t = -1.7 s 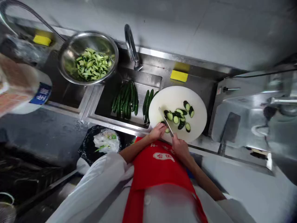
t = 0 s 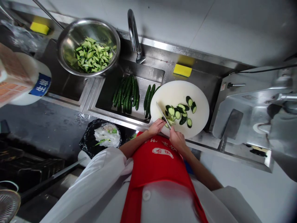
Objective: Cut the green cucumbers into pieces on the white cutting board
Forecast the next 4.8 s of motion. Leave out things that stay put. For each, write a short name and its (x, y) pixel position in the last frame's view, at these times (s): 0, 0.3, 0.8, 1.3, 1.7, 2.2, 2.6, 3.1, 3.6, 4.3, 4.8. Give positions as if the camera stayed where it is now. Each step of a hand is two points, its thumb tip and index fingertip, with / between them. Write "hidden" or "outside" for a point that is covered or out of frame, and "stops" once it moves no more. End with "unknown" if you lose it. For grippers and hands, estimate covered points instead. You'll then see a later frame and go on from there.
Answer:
kitchen cleaver: (165, 118) (164, 117) (164, 118) (167, 115) (164, 128) (174, 118) (168, 118) (167, 117) (165, 117) stops
cucumber chunk: hidden hidden hidden hidden (186, 108) (158, 101) (164, 119) (165, 120) (163, 120) stops
left hand: (164, 126)/(167, 124) (163, 126)/(167, 124) (163, 126)/(166, 124) (164, 122)/(167, 120) (187, 108)/(187, 106) (164, 103)/(162, 97) (163, 118)/(162, 118) (164, 120)/(165, 121) (163, 121)/(165, 120) (162, 122)/(164, 121) (160, 122)/(163, 121)
right hand: (172, 133)/(173, 129) (172, 133)/(172, 129) (172, 133)/(173, 132) (174, 129)/(175, 128) (169, 138)/(170, 133) (180, 134)/(179, 134) (174, 134)/(174, 132) (174, 133)/(173, 130) (173, 132)/(173, 129) (171, 133)/(171, 130) (170, 133)/(171, 130)

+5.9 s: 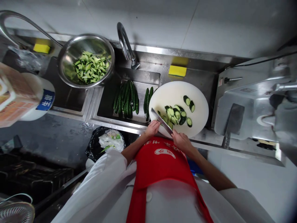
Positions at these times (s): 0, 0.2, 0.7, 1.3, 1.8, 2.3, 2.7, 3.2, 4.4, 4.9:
kitchen cleaver: (162, 122) (161, 118) (166, 129) (168, 124) (164, 121) (166, 119) (164, 119) (162, 118) stops
cucumber chunk: (187, 100) (187, 100) (187, 100) (178, 90) (136, 110) (155, 118) (159, 119) stops
left hand: (159, 125)/(162, 124) (159, 125)/(161, 123) (181, 110)/(186, 109) (177, 95)/(180, 89) (140, 107)/(137, 107) (157, 116)/(154, 119) (160, 120)/(161, 121) (159, 120)/(161, 120) (156, 121)/(159, 121) (157, 121)/(159, 121)
right hand: (172, 134)/(172, 133) (171, 132)/(172, 131) (173, 138)/(172, 136) (178, 138)/(178, 137) (174, 134)/(174, 134) (174, 133)/(175, 133) (173, 135)/(173, 131) (172, 134)/(171, 131) (170, 135)/(171, 131) (169, 136)/(170, 133)

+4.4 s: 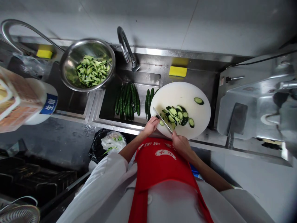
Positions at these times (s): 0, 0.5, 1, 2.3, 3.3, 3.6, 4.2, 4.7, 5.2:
kitchen cleaver: (163, 120) (162, 121) (162, 122) (162, 121) (168, 132) (172, 131) (172, 120) (166, 122) (165, 122)
cucumber chunk: (199, 101) (199, 101) (199, 101) (199, 101) (201, 101) (203, 102) (145, 111) (160, 120) (160, 121)
left hand: (158, 122)/(161, 122) (159, 123)/(161, 122) (158, 123)/(161, 122) (158, 124)/(160, 122) (199, 101)/(203, 99) (205, 104)/(204, 103) (150, 109)/(143, 104) (160, 120)/(159, 119) (161, 121)/(163, 121)
right hand: (173, 136)/(173, 132) (171, 137)/(172, 134) (171, 137)/(172, 134) (172, 135)/(174, 135) (176, 140)/(175, 139) (178, 140)/(177, 139) (181, 135)/(181, 135) (175, 136)/(176, 136) (176, 139)/(175, 136)

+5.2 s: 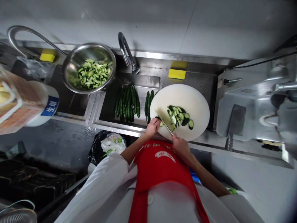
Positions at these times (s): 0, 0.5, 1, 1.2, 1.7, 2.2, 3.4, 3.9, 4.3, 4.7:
kitchen cleaver: (164, 123) (162, 123) (162, 123) (162, 123) (161, 123) (161, 123) (165, 131) (166, 133) (172, 124) (167, 123)
cucumber chunk: hidden hidden hidden hidden hidden hidden hidden (189, 118) (173, 107) (160, 122)
left hand: (160, 123)/(162, 123) (159, 123)/(162, 123) (158, 124)/(161, 123) (158, 124)/(160, 124) (158, 124)/(160, 124) (156, 125)/(160, 124) (175, 111)/(178, 108) (189, 121)/(192, 118) (178, 104)/(175, 101) (160, 121)/(160, 119)
right hand: (175, 140)/(174, 137) (172, 139)/(173, 137) (170, 139)/(172, 137) (169, 139)/(172, 136) (166, 140)/(171, 137) (166, 141)/(170, 137) (173, 141)/(174, 141) (171, 142)/(172, 140) (179, 138)/(179, 138) (175, 138)/(176, 138)

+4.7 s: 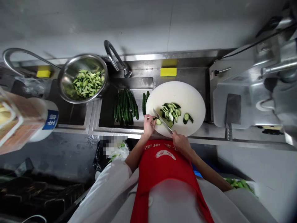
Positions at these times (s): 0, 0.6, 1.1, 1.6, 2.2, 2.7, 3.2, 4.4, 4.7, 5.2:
cucumber chunk: (186, 118) (186, 118) (186, 118) (186, 118) (186, 118) (186, 118) (186, 118) (157, 122) stops
left hand: (157, 120)/(156, 118) (157, 121)/(159, 120) (156, 122)/(158, 121) (155, 123)/(158, 121) (155, 123)/(157, 122) (154, 124)/(157, 122) (156, 116)/(159, 113) (157, 118)/(154, 119) (158, 122)/(158, 123) (158, 123)/(160, 123)
right hand: (173, 135)/(174, 135) (173, 138)/(173, 135) (170, 137)/(171, 134) (169, 137)/(170, 134) (166, 138)/(169, 135) (166, 138)/(169, 136) (172, 137)/(173, 137) (173, 136)/(175, 136) (173, 136)/(174, 135) (171, 138)/(173, 137)

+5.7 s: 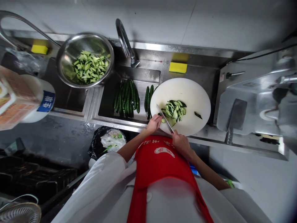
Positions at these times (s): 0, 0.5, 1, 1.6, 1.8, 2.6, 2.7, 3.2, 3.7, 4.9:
kitchen cleaver: (165, 118) (165, 119) (164, 119) (164, 119) (165, 120) (170, 126) (170, 125) (164, 124) (171, 120) (168, 120)
small dark cucumber piece: (198, 115) (198, 115) (198, 115) (198, 115) (198, 115) (205, 111) (202, 105) (141, 120) (165, 118) (164, 118)
left hand: (162, 120)/(164, 119) (161, 120)/(164, 119) (160, 121)/(163, 119) (159, 121)/(163, 119) (160, 121)/(163, 120) (205, 112)/(206, 114) (199, 107)/(200, 106) (141, 118)/(137, 119) (164, 117)/(163, 118) (164, 118)/(164, 119)
right hand: (173, 134)/(174, 134) (172, 134)/(173, 134) (173, 135)/(174, 135) (173, 135)/(174, 135) (173, 135)/(174, 135) (177, 137)/(178, 137) (178, 137)/(178, 137) (177, 135)/(178, 135) (179, 135)/(179, 136) (172, 138)/(175, 137)

